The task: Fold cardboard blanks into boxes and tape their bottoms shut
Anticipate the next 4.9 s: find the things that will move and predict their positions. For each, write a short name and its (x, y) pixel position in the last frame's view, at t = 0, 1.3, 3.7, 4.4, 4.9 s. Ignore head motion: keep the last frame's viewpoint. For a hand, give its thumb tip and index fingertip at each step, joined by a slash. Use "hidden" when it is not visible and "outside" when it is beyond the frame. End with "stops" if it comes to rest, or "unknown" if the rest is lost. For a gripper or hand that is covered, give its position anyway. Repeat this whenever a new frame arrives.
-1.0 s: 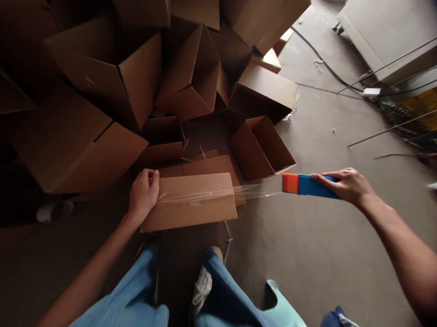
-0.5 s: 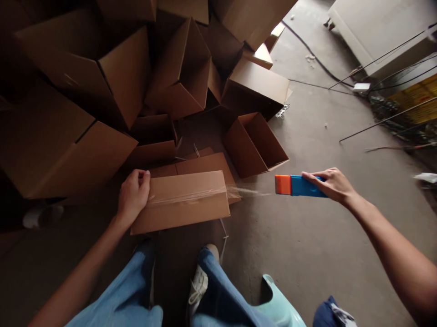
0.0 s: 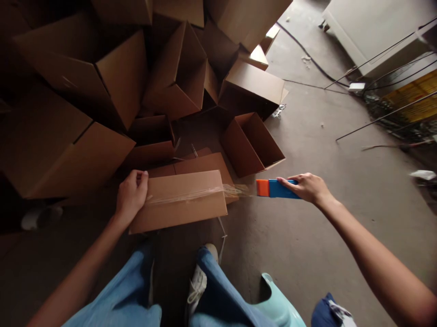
taped cardboard box: (180, 200) (176, 205) (175, 202) (177, 204) (175, 207)
orange and blue tape dispenser: (275, 188) (227, 200) (219, 183) (227, 192) (227, 192)
left hand: (146, 173)/(146, 177) (147, 175)/(147, 181) (143, 176)/(144, 180) (139, 176)/(145, 180) (154, 172)/(158, 166)
right hand: (279, 179)/(285, 182) (222, 209)/(231, 201) (223, 186)/(220, 183) (139, 177)/(132, 158) (168, 166)/(166, 151)

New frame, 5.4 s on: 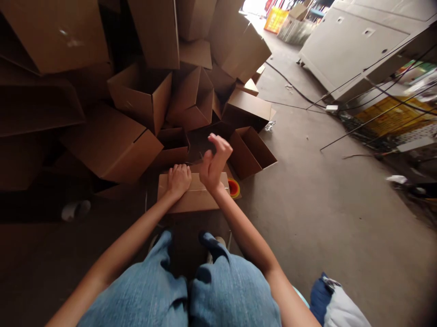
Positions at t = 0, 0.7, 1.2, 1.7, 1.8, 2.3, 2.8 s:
left hand: (188, 168)/(186, 171) (186, 168)/(186, 172) (185, 168)/(185, 172) (185, 168)/(185, 172) (185, 168)/(185, 172) (186, 167)/(187, 173) (163, 161)/(169, 163)
right hand: (207, 155)/(205, 137) (208, 164)/(204, 153) (220, 160)/(220, 148) unknown

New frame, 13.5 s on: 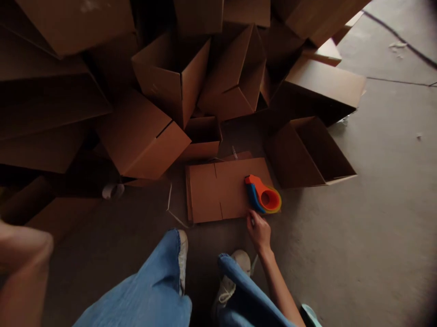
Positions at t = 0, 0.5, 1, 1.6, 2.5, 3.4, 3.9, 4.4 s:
orange and blue tape dispenser: (263, 195) (263, 195) (263, 195) (266, 199) (295, 232) (289, 215) stops
cardboard box blank: (229, 190) (229, 190) (229, 190) (229, 188) (249, 174) (248, 206) (253, 210) (252, 209)
flat cardboard blank: hidden hidden hidden hidden (242, 200) (242, 200) (219, 192) (218, 193)
right hand: (249, 215)/(245, 211) (250, 156)/(242, 153) (261, 223)/(263, 212) (261, 212)/(263, 206) (280, 239)/(286, 232) (244, 210)/(254, 185) (256, 216)/(261, 191) (256, 215)/(261, 192)

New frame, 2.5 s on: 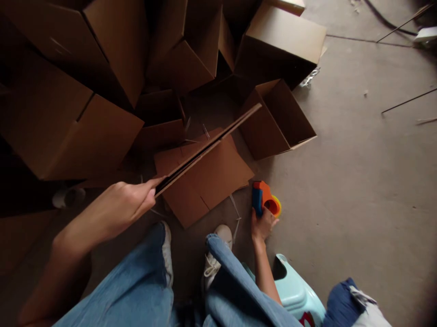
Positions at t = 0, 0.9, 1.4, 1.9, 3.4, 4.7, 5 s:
orange and blue tape dispenser: (265, 200) (240, 192) stops
cardboard box blank: (205, 153) (211, 187) (216, 190) (216, 189) (184, 188) (200, 180) (209, 180)
flat cardboard blank: (207, 182) (207, 182) (191, 177) (191, 178) (197, 142) stops
left hand: (152, 192)/(162, 183) (194, 221)/(199, 216) (191, 205)/(203, 195) (191, 209)/(201, 194) (194, 191)/(190, 168) (178, 196)/(162, 210) (174, 194)/(158, 208)
right hand: (253, 208)/(259, 201) (206, 192)/(220, 163) (219, 196)/(227, 168) (219, 195)/(227, 169) (188, 212)/(197, 180) (234, 193)/(251, 170) (245, 193)/(266, 167)

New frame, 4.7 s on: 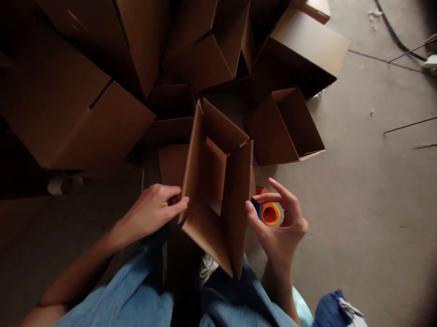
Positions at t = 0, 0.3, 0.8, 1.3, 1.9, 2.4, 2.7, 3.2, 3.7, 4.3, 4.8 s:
cardboard box blank: (217, 186) (227, 187) (207, 191) (201, 189) (224, 194) (214, 186) (206, 186) (201, 185) (204, 185) (206, 188) (204, 184)
left hand: (188, 198)/(170, 211) (186, 196)/(167, 209) (161, 185)/(143, 192) (163, 168)/(141, 167) (176, 219)/(148, 227) (155, 186)/(134, 207) (142, 177)/(121, 203) (144, 180)/(122, 204) (154, 181)/(130, 205) (180, 189)/(158, 210) (181, 181)/(167, 199)
right hand: (248, 202)/(269, 180) (258, 202)/(285, 179) (236, 207)/(283, 175) (219, 214)/(214, 209) (222, 212)/(215, 211) (219, 216)/(217, 213) (224, 240)/(217, 221) (202, 224)/(204, 219) (201, 222)/(204, 219) (210, 224)/(203, 219) (211, 231)/(203, 217)

